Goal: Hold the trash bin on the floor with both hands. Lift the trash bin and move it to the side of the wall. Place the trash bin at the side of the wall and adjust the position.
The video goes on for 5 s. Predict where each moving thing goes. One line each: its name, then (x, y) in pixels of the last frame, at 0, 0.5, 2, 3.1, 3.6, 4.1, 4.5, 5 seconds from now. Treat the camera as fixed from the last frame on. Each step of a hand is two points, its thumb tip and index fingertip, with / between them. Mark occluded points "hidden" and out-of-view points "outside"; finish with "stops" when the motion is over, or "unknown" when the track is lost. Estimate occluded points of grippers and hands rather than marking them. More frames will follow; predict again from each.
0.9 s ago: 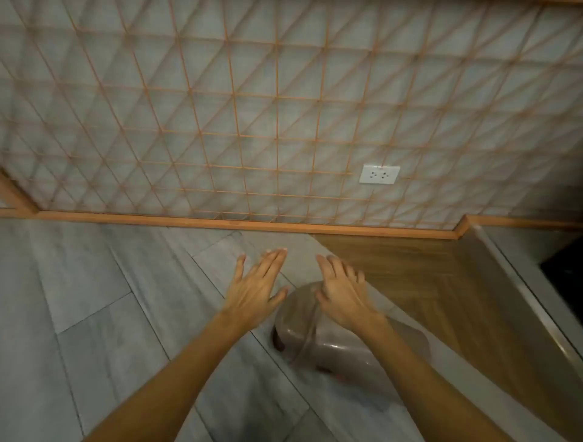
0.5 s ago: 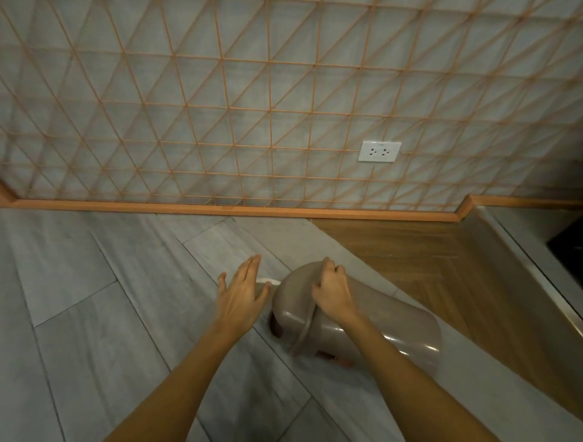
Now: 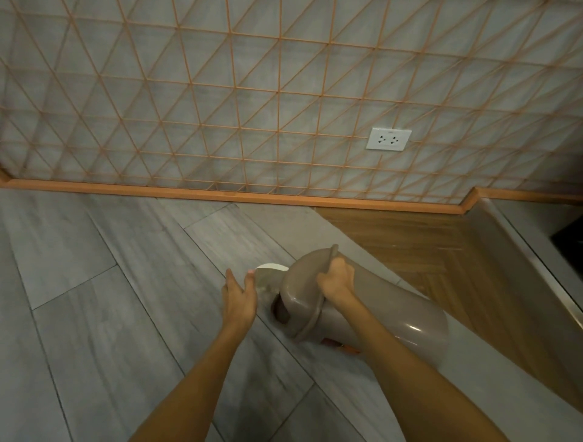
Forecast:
brown trash bin with white swing lid: (357, 310) (325, 285) (344, 273) (350, 273) (331, 256) (307, 225) (301, 205) (297, 189)
left hand: (250, 270)/(227, 268) (242, 266)/(257, 278) (308, 250)/(304, 253) (327, 304)/(321, 238) (312, 282)/(304, 221) (287, 234)/(283, 180) (283, 208)/(278, 157) (276, 188)/(277, 144)
right hand: (326, 274)/(336, 259) (345, 238)/(339, 235) (399, 260)/(382, 251) (367, 313)/(382, 240) (344, 281)/(357, 217) (319, 234)/(327, 177) (313, 207)/(322, 154) (312, 187)/(320, 140)

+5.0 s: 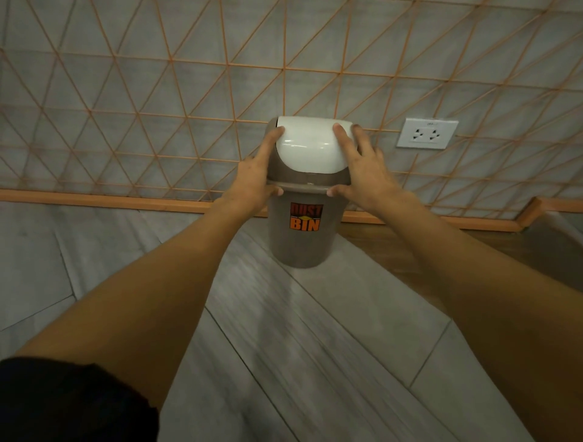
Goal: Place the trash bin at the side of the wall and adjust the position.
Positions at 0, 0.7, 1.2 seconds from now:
left hand: (279, 192)/(280, 130) (271, 193)/(278, 123) (272, 160)/(275, 98)
right hand: (329, 190)/(341, 123) (338, 192)/(336, 120) (360, 164)/(331, 98)

